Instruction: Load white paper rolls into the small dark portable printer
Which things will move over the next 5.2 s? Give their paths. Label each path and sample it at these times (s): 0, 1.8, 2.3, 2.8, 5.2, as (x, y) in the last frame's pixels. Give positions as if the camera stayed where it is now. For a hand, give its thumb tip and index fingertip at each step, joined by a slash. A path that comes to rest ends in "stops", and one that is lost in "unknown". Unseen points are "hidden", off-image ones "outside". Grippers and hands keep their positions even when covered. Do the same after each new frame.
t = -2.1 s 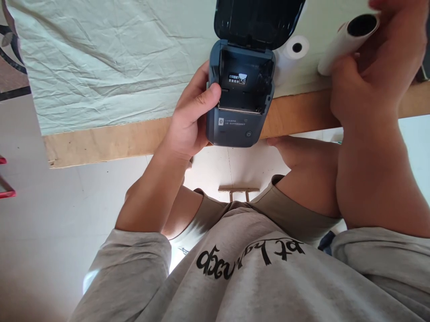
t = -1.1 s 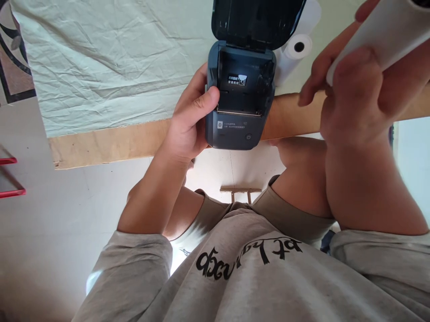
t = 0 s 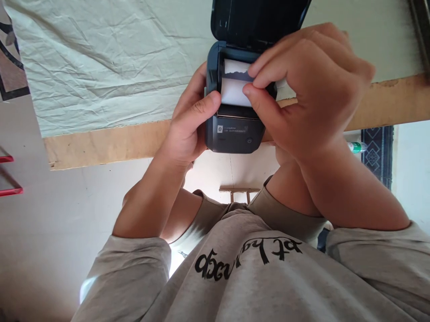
white paper roll with wide black core: (236, 85) (244, 128) (239, 140) (235, 140) hidden
left hand: (217, 76)/(239, 68) (231, 136)/(222, 55) (233, 113)/(232, 85) (223, 99)/(231, 84) (223, 75)/(244, 83)
right hand: (255, 82)/(259, 92) (312, 64)/(282, 38) (250, 119)/(257, 56) (244, 120)/(253, 45) unknown

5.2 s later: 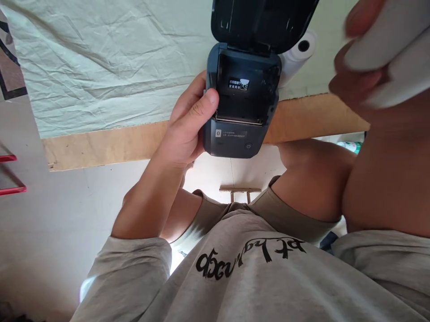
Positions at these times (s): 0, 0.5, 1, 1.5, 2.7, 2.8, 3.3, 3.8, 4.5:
small dark portable printer: (243, 93) (247, 92) (245, 92) (244, 93) (243, 95) (243, 96) (242, 95) (236, 99) (238, 99)
white paper roll with wide black core: hidden (393, 9) outside stops
white paper roll with narrow core: (298, 54) (298, 54) (298, 54) (308, 70) (348, 69) (351, 72) (337, 71) (277, 76) (233, 94)
left hand: (219, 77)/(242, 84) (215, 76)/(240, 85) (209, 73)/(236, 84) (218, 75)/(243, 82) (213, 78)/(238, 80) (219, 82)/(241, 84) (214, 71)/(241, 81) (213, 83)/(238, 82) (217, 81)/(238, 86)

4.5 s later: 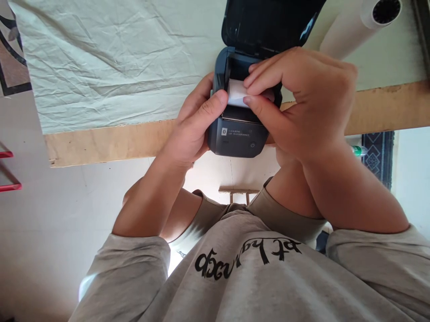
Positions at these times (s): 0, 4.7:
white paper roll with narrow core: (242, 93) (244, 138)
left hand: (225, 81)/(244, 86) (236, 109)/(241, 89)

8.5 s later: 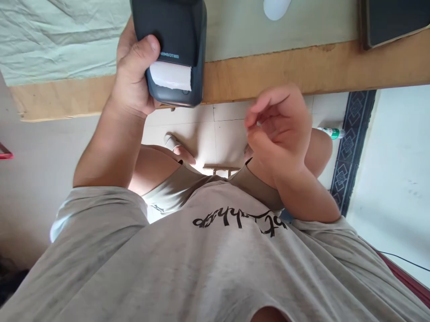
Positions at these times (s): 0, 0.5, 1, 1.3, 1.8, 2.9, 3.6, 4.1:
small dark portable printer: (172, 50) (163, 39) (151, 28) (163, 39) (156, 27) (165, 12) (164, 15) (162, 18)
white paper roll with narrow core: (171, 76) (150, 72) (108, 27) (131, 48) (113, 28) outside outside outside
left hand: (144, 52)/(166, 14) (146, 31)/(152, 5) outside (121, 6)/(162, 13) (104, 2)/outside (131, 24)/outside (133, 14)/outside (137, 20)/outside
right hand: (251, 128)/(251, 117) (206, 29)/(178, 2) (161, 53)/outside (170, 71)/outside (162, 58)/outside (177, 51)/(166, 7) (218, 50)/(227, 15) outside

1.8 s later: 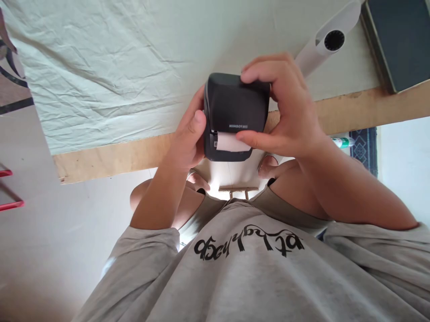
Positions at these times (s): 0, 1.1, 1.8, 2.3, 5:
small dark portable printer: (234, 116) (230, 98) (230, 101) (229, 103) (225, 113)
white paper roll with wide black core: (322, 48) (322, 48) (322, 48) (322, 48) (254, 103)
white paper roll with narrow core: (231, 142) (241, 127) (273, 87) stops
left hand: (202, 111)/(226, 92) (205, 112)/(213, 82) (208, 106)/(217, 79) (209, 108)/(218, 80) (215, 105)/(223, 86)
right hand: (236, 136)/(237, 89) (247, 128)/(241, 101) (259, 107)/(269, 84) (321, 56)/outside (244, 114)/(235, 87)

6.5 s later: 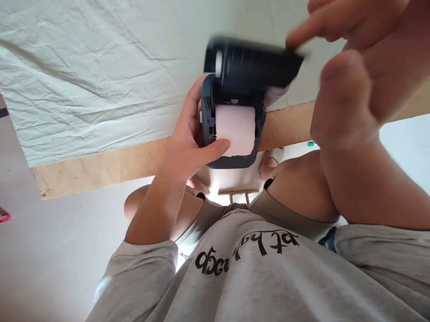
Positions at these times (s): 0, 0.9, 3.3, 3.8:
small dark portable printer: (235, 107) (234, 115) (228, 106) (227, 103)
white paper roll with wide black core: (235, 128) (232, 152) (323, 72) (357, 44)
left hand: (227, 157)/(212, 80) (217, 132)/(222, 83) (205, 101)/(221, 95) (205, 96)/(221, 89)
right hand: (329, 52)/outside (243, 146)/(251, 73) (287, 99)/(278, 58) (319, 68)/(336, 35)

